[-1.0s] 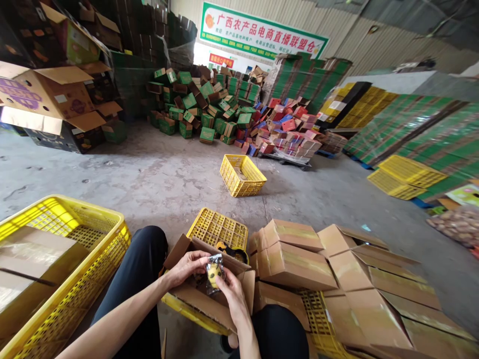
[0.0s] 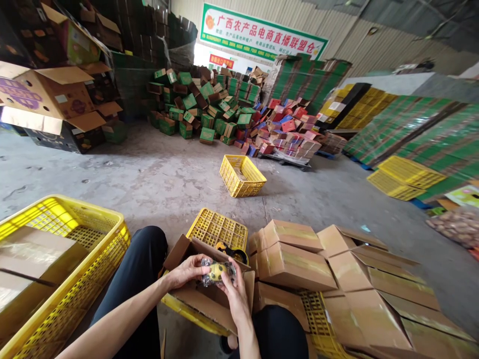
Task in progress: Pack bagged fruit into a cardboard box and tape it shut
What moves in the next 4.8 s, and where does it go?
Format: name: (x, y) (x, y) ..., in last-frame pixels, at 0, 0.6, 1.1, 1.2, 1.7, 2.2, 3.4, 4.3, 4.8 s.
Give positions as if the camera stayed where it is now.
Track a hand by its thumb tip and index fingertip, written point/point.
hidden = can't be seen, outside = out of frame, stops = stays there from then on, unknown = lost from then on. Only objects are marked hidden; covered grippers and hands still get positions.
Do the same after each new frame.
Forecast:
yellow fruit in clear plastic bag: (217, 272) (214, 269) (215, 268) (215, 269) (218, 269) (215, 270) (221, 263) stops
left hand: (209, 269)/(213, 263) (208, 274)/(213, 246) (208, 267)/(210, 260) (209, 266)/(211, 262) (209, 268)/(214, 262) (210, 266)/(213, 264) (207, 260)/(206, 259) (201, 248)/(200, 246) (202, 250)/(201, 249)
right hand: (224, 271)/(229, 258) (224, 269)/(223, 264) (216, 276)/(220, 261) (216, 275)/(219, 263) (221, 270)/(218, 269) (220, 272)/(216, 270) (222, 268)/(223, 265) stops

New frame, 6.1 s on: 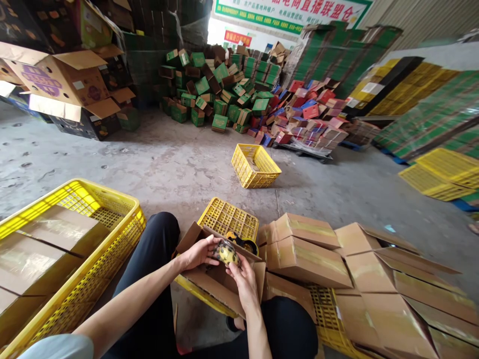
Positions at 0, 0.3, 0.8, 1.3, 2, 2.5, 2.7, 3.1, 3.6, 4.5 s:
yellow fruit in clear plastic bag: (226, 254) (229, 255) (225, 257) (222, 260) (225, 261) (222, 267) (224, 266) (232, 263) (227, 261) (229, 264)
left hand: (216, 240)/(223, 242) (219, 258)/(226, 244) (219, 258)/(226, 255) (222, 258)/(221, 254) (220, 263)/(225, 248) (220, 257)/(221, 249) (221, 259)/(221, 254) (221, 263)/(227, 251) (221, 262)/(225, 253) (221, 259)/(226, 252)
right hand: (231, 261)/(232, 251) (236, 261)/(233, 254) (232, 262)/(222, 259) (235, 261)/(232, 254) (234, 261)/(238, 250) (225, 268)/(234, 248) (226, 266)/(229, 251) (234, 261)/(239, 251) (236, 260)/(238, 251) (230, 265)/(234, 251)

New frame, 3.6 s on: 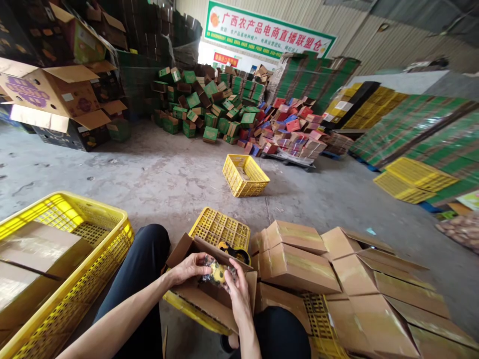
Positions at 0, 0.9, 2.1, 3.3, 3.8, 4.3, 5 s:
left hand: (211, 272)/(215, 263) (212, 269)/(217, 262) (210, 271)/(215, 254) (211, 273)/(220, 260) (212, 277)/(219, 267) (212, 283)/(217, 269) (209, 261)/(215, 252)

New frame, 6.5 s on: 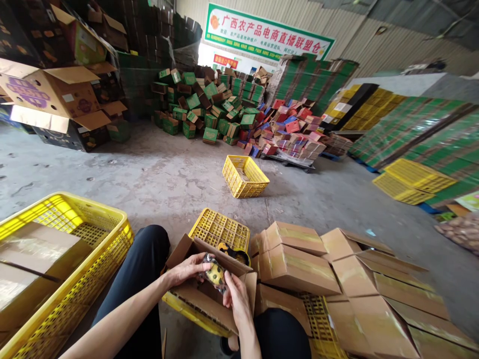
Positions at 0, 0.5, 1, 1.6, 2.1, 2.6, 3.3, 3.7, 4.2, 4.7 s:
yellow fruit in clear plastic bag: (214, 273) (214, 274) (211, 274) (216, 275) (216, 277) (213, 274) (220, 273) (214, 275) (209, 281) (217, 275)
left hand: (211, 266)/(216, 258) (209, 266)/(213, 254) (209, 258)/(212, 263) (209, 258)/(215, 254) (211, 278)/(216, 266) (211, 266)/(209, 269) (211, 274)/(217, 267) (211, 269)/(217, 266) (212, 270)/(214, 271) (211, 269)/(216, 266)
right hand: (226, 270)/(220, 282) (228, 268)/(222, 270) (217, 279)/(218, 267) (228, 268)/(222, 273) (228, 267)/(220, 274) (217, 280)/(220, 266) (228, 269)/(222, 267) (220, 274)/(218, 273) (220, 275)/(221, 264) (230, 270)/(228, 272)

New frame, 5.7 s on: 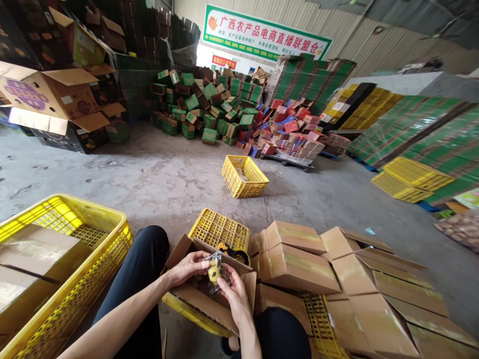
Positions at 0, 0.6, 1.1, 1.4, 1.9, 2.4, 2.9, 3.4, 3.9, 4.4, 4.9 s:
left hand: (209, 264)/(213, 259) (209, 258)/(213, 262) (211, 268)/(217, 267) (210, 267)/(215, 262) (211, 268)/(215, 268) (210, 267)/(214, 261) (210, 266)/(215, 262) (210, 277)/(216, 267) (209, 263)/(212, 270) (210, 272)/(216, 261) (211, 276)/(218, 266)

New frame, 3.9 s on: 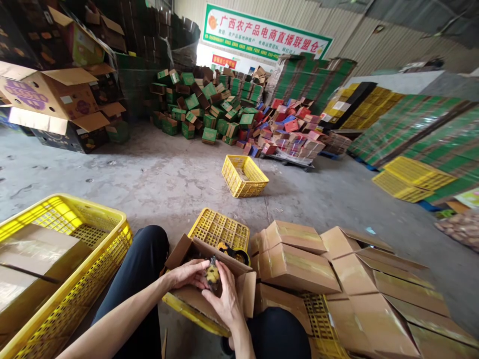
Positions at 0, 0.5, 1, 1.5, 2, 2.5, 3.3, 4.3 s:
yellow fruit in clear plastic bag: (213, 275) (221, 271) (219, 270) (218, 269) stops
left hand: (209, 262)/(212, 270) (210, 272)/(216, 261) (211, 275)/(218, 266) (211, 272)/(216, 265) (211, 270)/(216, 265) (211, 268)/(215, 261) (211, 265)/(215, 264) (208, 262)/(213, 251)
right hand: (207, 288)/(216, 262) (223, 272)/(221, 265) stops

